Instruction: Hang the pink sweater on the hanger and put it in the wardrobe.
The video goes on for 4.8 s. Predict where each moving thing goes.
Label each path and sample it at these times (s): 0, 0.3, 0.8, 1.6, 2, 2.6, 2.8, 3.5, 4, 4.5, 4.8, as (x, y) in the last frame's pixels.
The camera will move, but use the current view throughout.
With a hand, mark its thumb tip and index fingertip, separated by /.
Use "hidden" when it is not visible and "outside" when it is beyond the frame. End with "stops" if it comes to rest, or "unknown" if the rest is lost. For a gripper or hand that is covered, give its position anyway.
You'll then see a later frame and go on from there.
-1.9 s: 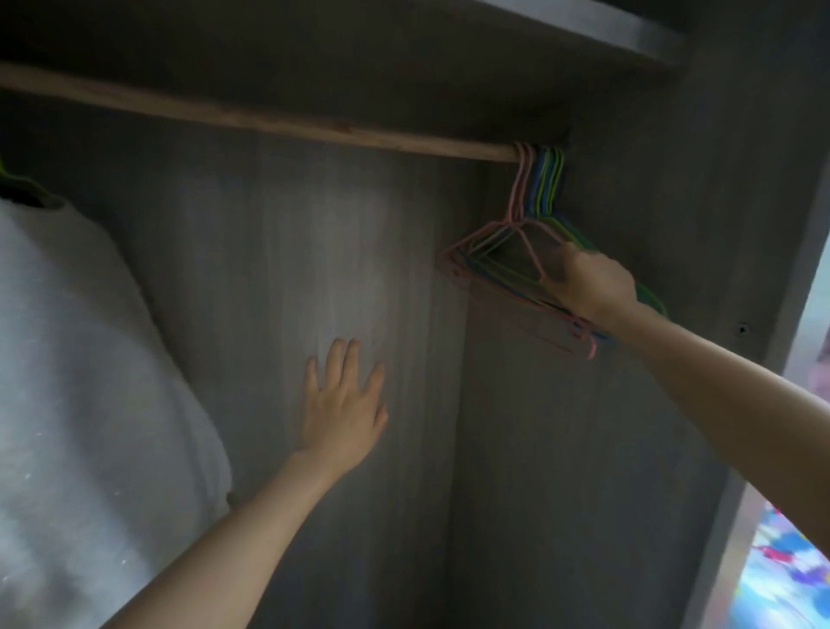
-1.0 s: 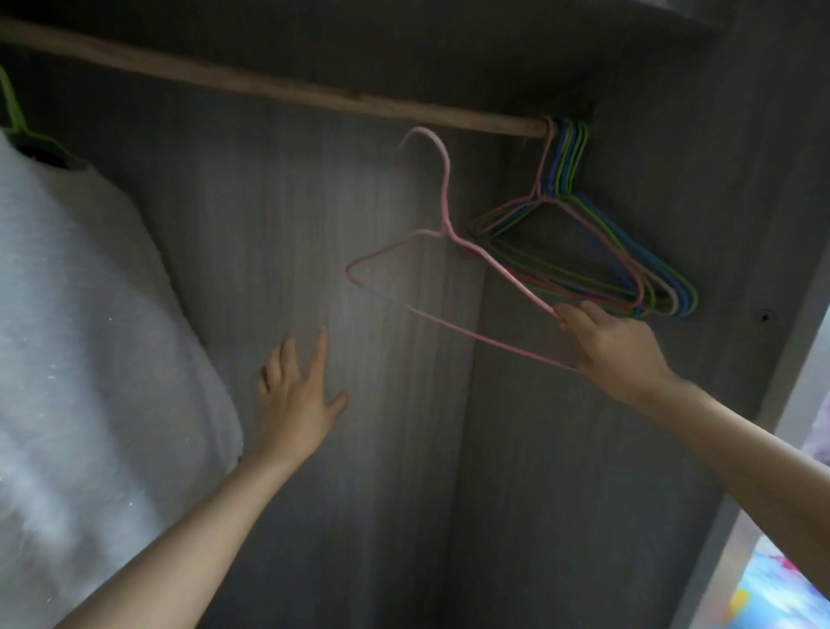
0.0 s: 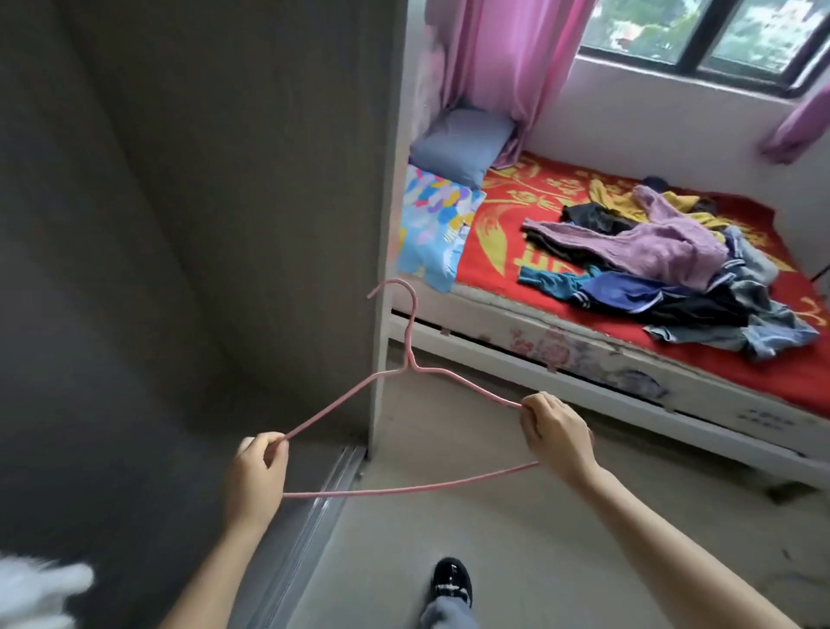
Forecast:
light pink hanger: (410, 368) (517, 359) (692, 348) (720, 269) (773, 275) (811, 273) (801, 267) (785, 268) (810, 245) (755, 246) (734, 259)
left hand: (277, 445)/(280, 444) (394, 407)/(397, 406) (570, 358)/(572, 358) (623, 269)/(627, 269) (677, 270)/(678, 270) (725, 271)/(735, 267) (724, 265)/(731, 263) (713, 256)/(709, 259) (693, 248)/(679, 242) (664, 256)/(654, 255) (665, 255)/(658, 255)
right hand: (526, 405)/(527, 415) (619, 409)/(620, 423) (791, 415)/(791, 429) (787, 321)/(794, 326) outside (829, 291)/outside (818, 279)/(813, 275) (783, 267)/(785, 270) (804, 247)/(800, 251) (741, 247)/(747, 248) (719, 252)/(719, 258)

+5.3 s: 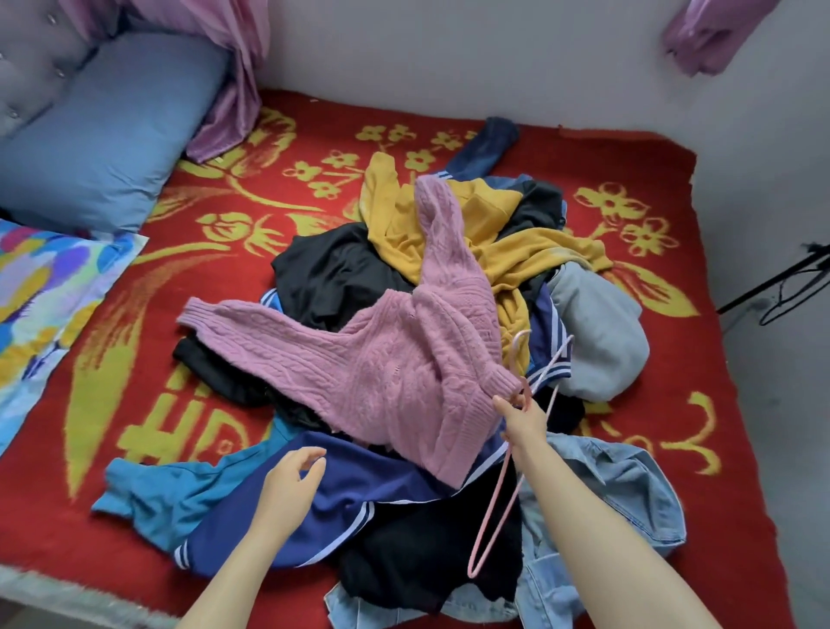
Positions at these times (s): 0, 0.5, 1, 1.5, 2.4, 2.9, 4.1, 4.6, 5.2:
light pink hanger: (525, 396) (657, 338) hidden outside (447, 537) outside outside (513, 628) (361, 432)
pink knit sweater: (402, 370) (436, 388) (585, 505) (481, 477) (387, 540) (388, 536) (383, 534) (371, 545) (361, 505)
left hand: (320, 462)/(328, 451) (391, 422)/(379, 378) (616, 334)/(640, 348) (347, 356)/(384, 355) (336, 576)/(341, 551) (344, 554)/(343, 546) (354, 583)/(361, 547) outside/(437, 586) (326, 455)/(320, 443)
right hand: (494, 397)/(501, 392) (606, 355)/(604, 342) unknown

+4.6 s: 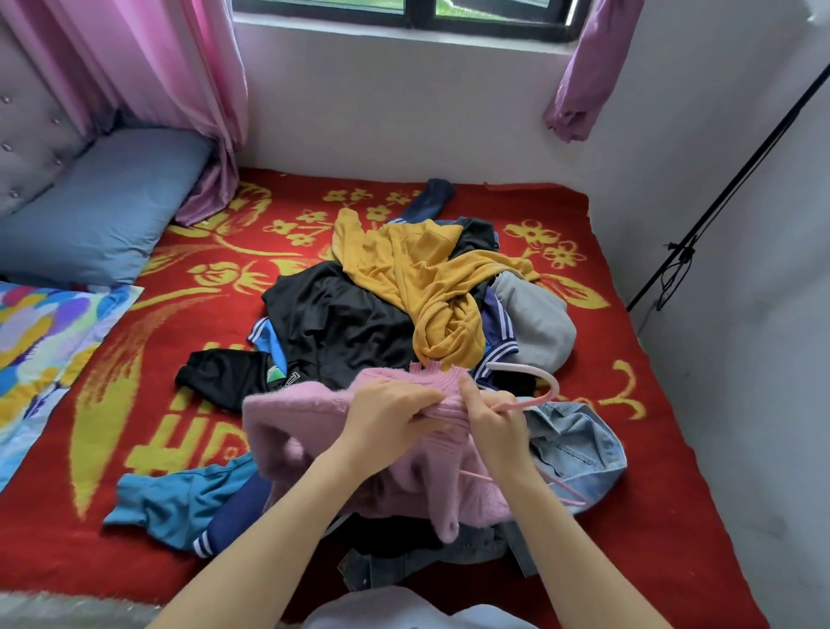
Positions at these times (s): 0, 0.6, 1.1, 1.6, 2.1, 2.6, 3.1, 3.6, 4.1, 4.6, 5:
light pink hanger: (482, 409) (388, 275) (359, 277) (299, 266) (282, 255) (275, 284) (339, 299) (306, 275) (275, 155) (330, 194) (288, 216)
pink knit sweater: (383, 454) (376, 418) (380, 423) (380, 414) (379, 408) (379, 404) (390, 417) (367, 401) (391, 365) (393, 383) (358, 404)
left hand: (440, 412)/(436, 406) (368, 300)/(372, 273) (335, 301)/(346, 277) (282, 279)/(301, 253) (281, 277)/(290, 266) (283, 295)/(283, 305) (328, 299)/(322, 303) (317, 289)/(324, 283) (286, 167)/(262, 183) (316, 239)/(318, 224) (277, 252)/(265, 232)
right hand: (460, 373)/(468, 433) (470, 401)/(459, 386) (470, 420)/(474, 417) (571, 388)/(589, 387) (602, 302)/(565, 304) (594, 320)/(566, 349) (492, 317)/(522, 361) (522, 316)/(515, 280) (552, 224)/(612, 237) (507, 231)/(552, 239) (465, 235)/(499, 247)

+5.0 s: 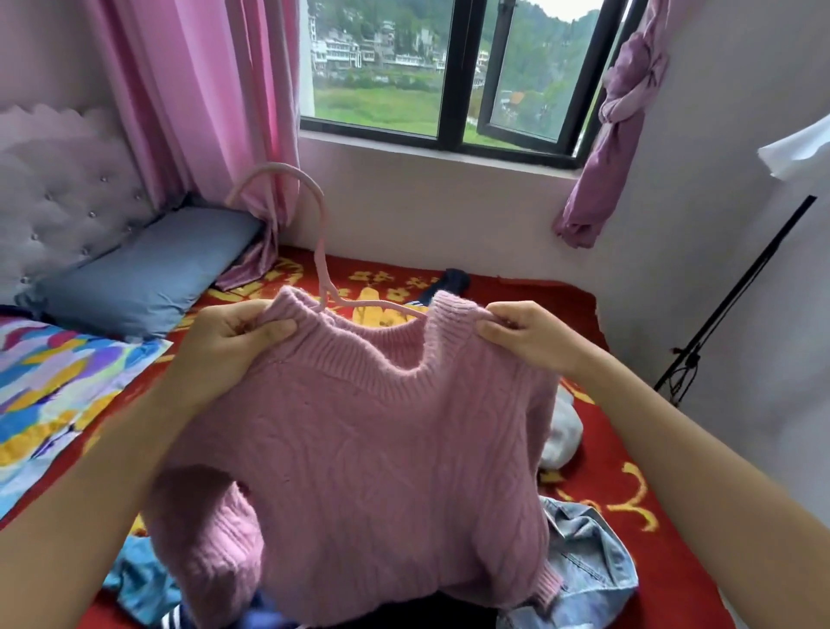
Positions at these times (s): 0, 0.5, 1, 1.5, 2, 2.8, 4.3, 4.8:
light pink hanger: (328, 300) (389, 265) (349, 276) outside hidden hidden hidden hidden
pink knit sweater: (363, 467) (385, 456) (352, 460) (172, 607) hidden hidden hidden hidden
left hand: (315, 327)/(311, 312) (258, 331)/(261, 328) (211, 346)/(208, 335) unknown
right hand: (471, 326)/(498, 339) (496, 289)/(501, 319) (406, 310)/(446, 323) (42, 461)/(136, 438) unknown

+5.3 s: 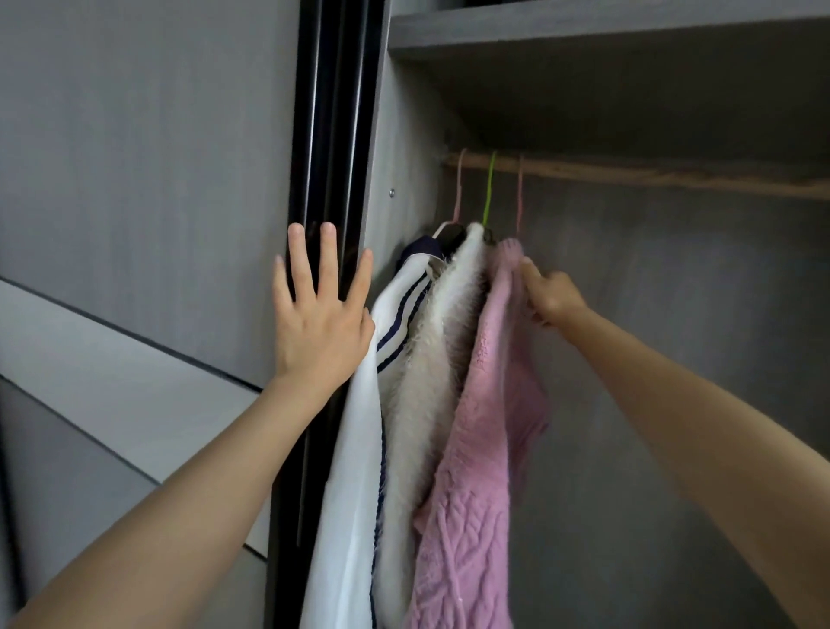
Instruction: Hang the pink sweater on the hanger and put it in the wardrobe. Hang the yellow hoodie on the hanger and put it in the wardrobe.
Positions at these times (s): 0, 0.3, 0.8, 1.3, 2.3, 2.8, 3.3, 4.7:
pink knit sweater: (480, 447) (488, 393) (488, 393) (488, 393) (488, 393) (488, 393) hidden hidden
left hand: (356, 302)/(362, 244) (453, 326)/(443, 276) (734, 417)/(699, 385) outside/(794, 417) (729, 490)/(713, 421) outside unknown
right hand: (519, 257)/(521, 293) (609, 287)/(622, 318) outside outside outside unknown

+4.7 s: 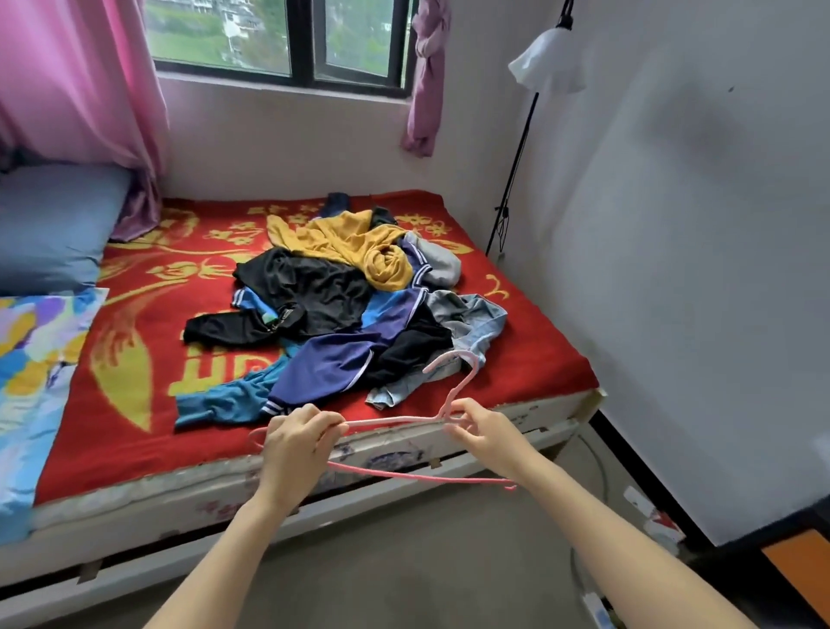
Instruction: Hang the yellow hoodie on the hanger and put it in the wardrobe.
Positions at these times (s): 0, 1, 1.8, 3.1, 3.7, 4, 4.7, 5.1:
coral pink hanger with small hooks: (444, 418) (542, 339) (459, 271) (412, 264) (430, 244) (448, 195) (482, 40) (461, 2)
yellow hoodie: (350, 244) (350, 244) (350, 244) (360, 246) (373, 235) (388, 217) (445, 150) (428, 156)
left hand: (344, 415)/(341, 423) (421, 369)/(414, 360) (348, 294)/(347, 292) (335, 299)/(335, 293) (361, 276)/(360, 272) (377, 254)/(370, 254) (435, 150)/(428, 130) (423, 101)/(410, 91)
right hand: (440, 426)/(440, 412) (528, 335)/(521, 341) (454, 278)/(446, 273) (400, 273)/(410, 272) (427, 256)/(427, 254) (443, 209)/(445, 204) (472, 60)/(483, 49) (453, 12)/(460, 3)

